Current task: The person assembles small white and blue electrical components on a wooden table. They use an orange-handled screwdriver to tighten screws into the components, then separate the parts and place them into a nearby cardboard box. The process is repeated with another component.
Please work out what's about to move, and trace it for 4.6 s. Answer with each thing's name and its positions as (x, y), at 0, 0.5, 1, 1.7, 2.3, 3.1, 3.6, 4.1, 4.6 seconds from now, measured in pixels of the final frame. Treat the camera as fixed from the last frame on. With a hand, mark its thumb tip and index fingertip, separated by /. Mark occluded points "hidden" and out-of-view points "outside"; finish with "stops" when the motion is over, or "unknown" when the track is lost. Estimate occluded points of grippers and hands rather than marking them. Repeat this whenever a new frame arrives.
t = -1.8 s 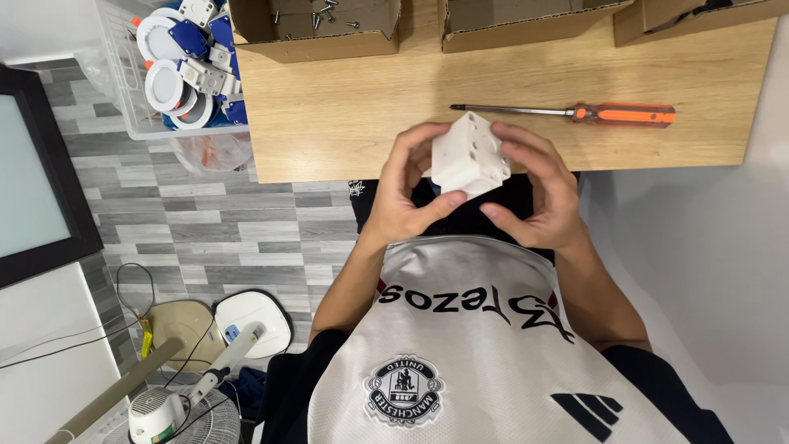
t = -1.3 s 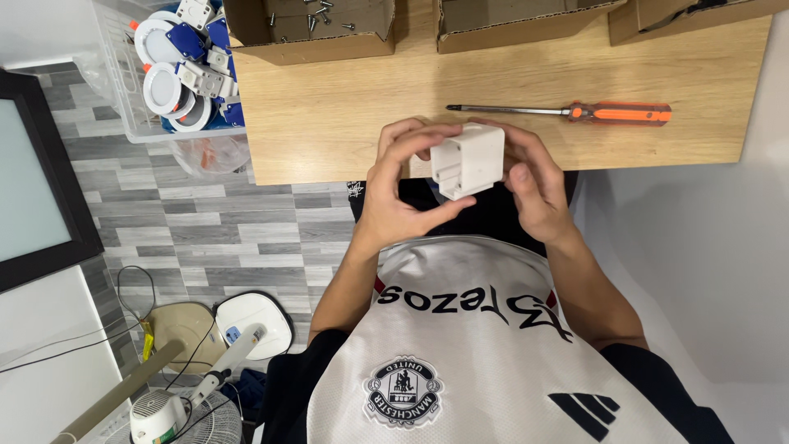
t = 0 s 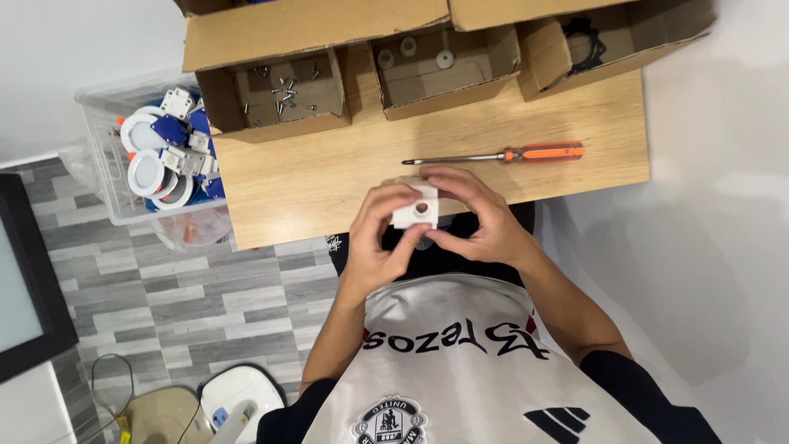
white socket with blue lid: hidden hidden hidden hidden (192, 169) (264, 228) (416, 204) (425, 201) (424, 203)
left hand: (429, 222)/(415, 192) (399, 205)/(385, 179) (341, 212)/(333, 197) (192, 174)/(172, 171) (232, 193)/(217, 176) (308, 233)/(241, 206) (436, 219)/(413, 179) (423, 204)/(422, 198) (412, 210)/(428, 189)

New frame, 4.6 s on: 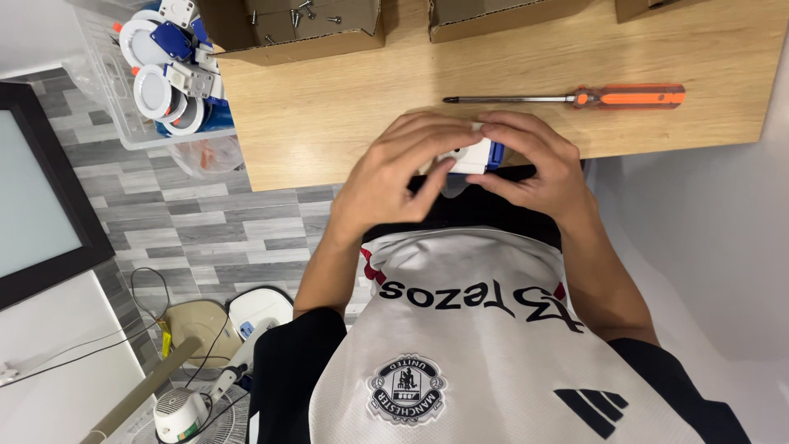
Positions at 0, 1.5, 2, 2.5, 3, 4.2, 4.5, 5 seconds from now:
white socket with blue lid: (472, 153) (473, 154) (474, 148) (474, 148) (466, 148) (459, 133) stops
orange-handled screwdriver: (572, 99) (572, 99) (572, 99) (572, 99) (572, 99) (602, 108) (627, 155) (613, 156)
small white round cap: (454, 149) (456, 145) (453, 132) (450, 119) (447, 106) (459, 11) (459, 11) hidden
left hand: (456, 161)/(481, 136) (470, 159)/(482, 128) (469, 154)/(478, 145) (461, 151)/(482, 143) (477, 116)/(458, 94) (486, 163)/(472, 126) (484, 151)/(468, 112) (484, 151)/(468, 109)
right hand: (465, 172)/(479, 128) (463, 175)/(487, 130) (462, 175)/(488, 130) (462, 174)/(488, 129) (460, 173)/(487, 131) (629, 120)/(662, 105) (694, 160)/(702, 145) (671, 163)/(681, 147)

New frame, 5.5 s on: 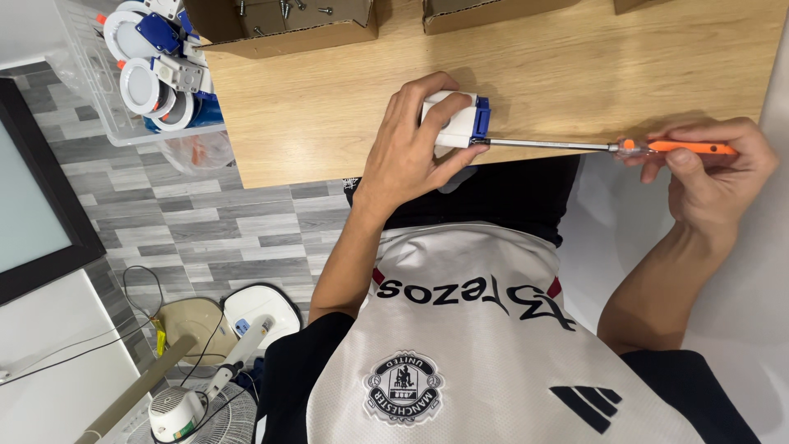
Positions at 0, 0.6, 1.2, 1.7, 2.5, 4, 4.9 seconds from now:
orange-handled screwdriver: (613, 147) (604, 155) (600, 156) (601, 154) (603, 153) (602, 158) (607, 160)
right hand: (679, 150)/(677, 138) (652, 164)/(650, 141) (678, 157)/(650, 134) (639, 170)/(652, 166) (638, 170)/(654, 158) (669, 147)/(650, 140) (654, 164)/(664, 152)

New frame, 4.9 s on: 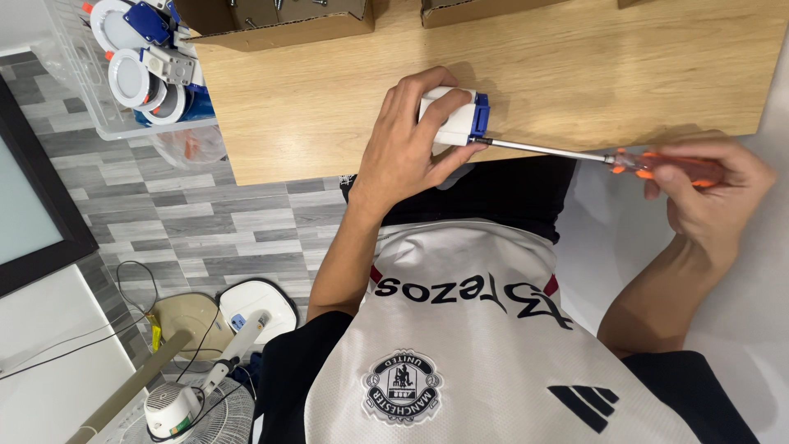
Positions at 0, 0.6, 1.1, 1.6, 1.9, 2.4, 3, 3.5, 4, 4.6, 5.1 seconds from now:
orange-handled screwdriver: (609, 159) (609, 160) (608, 159) (615, 156) (631, 161) (641, 157) (674, 134) (618, 146) (609, 143) (599, 151) (598, 149)
small metal screw: (477, 139) (476, 141) (476, 140) (475, 138) (491, 147) outside hidden hidden hidden hidden hidden
left hand: (484, 142)/(465, 94) (483, 141)/(464, 94) (469, 143)/(465, 96) (475, 141)/(465, 98) (492, 151)/(491, 145) outside (492, 147)/(473, 95) (478, 139)/(466, 121) (476, 140)/(469, 117) (481, 150)/(470, 121) (479, 149)/(469, 121)
right hand: (656, 163)/(666, 151) (667, 159)/(670, 148) (672, 155)/(666, 143) (649, 174)/(673, 167) (673, 183)/(695, 175) (688, 179)/(704, 171) (749, 158)/(743, 139) (693, 159)/(691, 141) (680, 153)/(678, 135) (654, 158)/(642, 146) (631, 174)/(650, 156)

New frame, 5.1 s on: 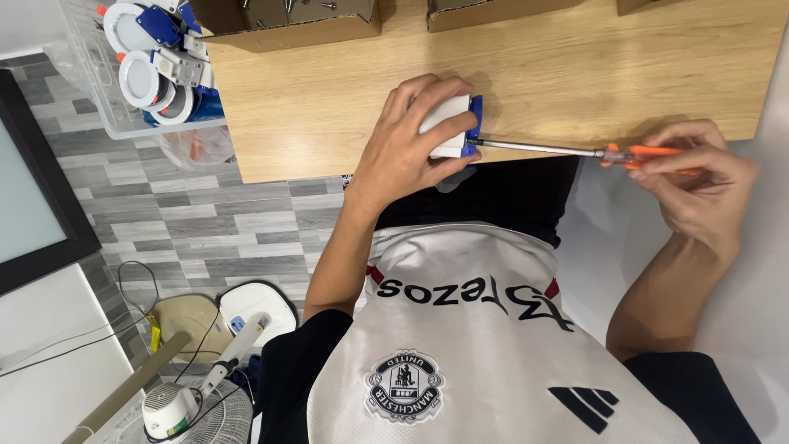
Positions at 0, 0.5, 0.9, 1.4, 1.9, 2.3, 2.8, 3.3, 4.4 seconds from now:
right hand: (630, 178)/(649, 160) (641, 168)/(657, 146) (664, 143)/(649, 134) (647, 168)/(652, 134) (646, 165)/(655, 141) (642, 171)/(672, 140) (645, 163)/(655, 144) (656, 153)/(647, 148) (647, 177)/(658, 145)

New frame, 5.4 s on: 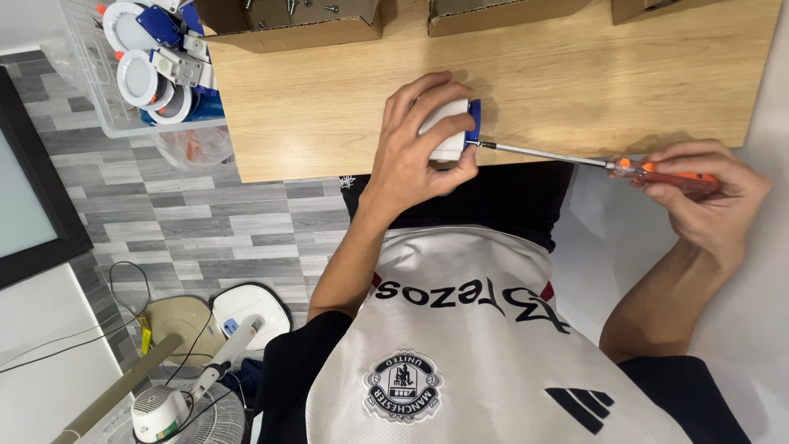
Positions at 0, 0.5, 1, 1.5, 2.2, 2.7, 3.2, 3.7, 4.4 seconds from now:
orange-handled screwdriver: (608, 164) (633, 157) (635, 153) (628, 155) (630, 146) (619, 153) (609, 157) (598, 160) (596, 166)
small metal screw: (475, 143) (390, 49) hidden hidden hidden hidden hidden hidden hidden
left hand: (476, 142)/(471, 127) (388, 62)/(386, 67) outside (414, 428)/(374, 437) (488, 151)/(476, 99) (485, 141)/(473, 130) (487, 149)/(479, 128) (474, 145)/(491, 128) (472, 148)/(491, 129)
right hand: (645, 184)/(661, 168) (681, 181)/(689, 160) (684, 178)/(694, 159) (679, 182)/(688, 164) (706, 163)/(705, 150) (699, 165)/(697, 154) (686, 164)/(681, 152) (648, 169)/(648, 150) (651, 164)/(648, 148)

